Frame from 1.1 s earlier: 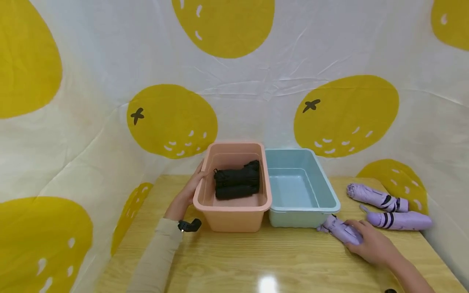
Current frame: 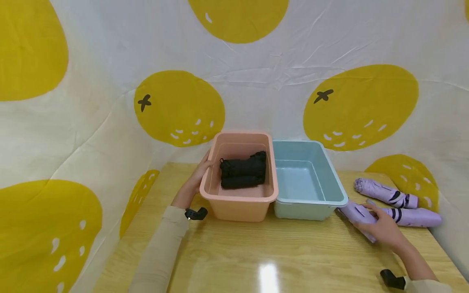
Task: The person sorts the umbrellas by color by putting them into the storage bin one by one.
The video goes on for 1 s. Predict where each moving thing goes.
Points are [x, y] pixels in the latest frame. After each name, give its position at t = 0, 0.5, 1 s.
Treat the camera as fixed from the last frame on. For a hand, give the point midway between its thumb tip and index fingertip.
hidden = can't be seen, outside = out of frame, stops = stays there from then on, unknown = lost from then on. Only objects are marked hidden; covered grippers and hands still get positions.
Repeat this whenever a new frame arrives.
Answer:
small lilac folded umbrella: [361, 219] [384, 189] [370, 169]
right hand: [360, 216] [388, 189] [372, 166]

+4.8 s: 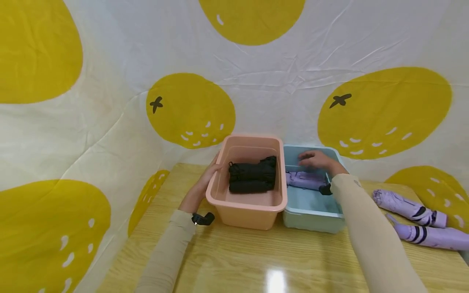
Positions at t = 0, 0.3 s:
right hand: [300, 161] [306, 150]

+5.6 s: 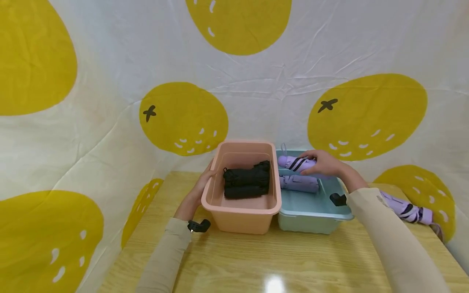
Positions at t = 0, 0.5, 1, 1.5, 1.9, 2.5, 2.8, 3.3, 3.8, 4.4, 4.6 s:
lilac sleeved umbrella with black stripes: [305, 165] [301, 174] [301, 181] [301, 184] [302, 187] [301, 194] stops
large lilac folded umbrella with black bands: [401, 208] [401, 208] [401, 208] [401, 208] [401, 208] [401, 208] [401, 208] [401, 208] [401, 208] [401, 208] [385, 205]
right hand: [299, 168] [297, 174] [296, 181] [296, 185] [296, 187] [294, 176] [297, 167] [321, 159] [361, 172] [388, 195] [387, 201]

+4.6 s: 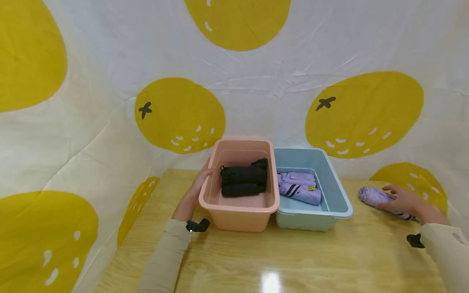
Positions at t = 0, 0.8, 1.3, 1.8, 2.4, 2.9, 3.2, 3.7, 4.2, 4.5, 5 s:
large lilac folded umbrella with black bands: [389, 203] [386, 209] [373, 214] [370, 219] [384, 213] hidden [341, 189] [318, 181] [311, 181] [307, 180] [305, 179]
right hand: [384, 199] [379, 203] [363, 204] [362, 205] [378, 194] [358, 178] [334, 176] [306, 175] [296, 176] [293, 174] [291, 174]

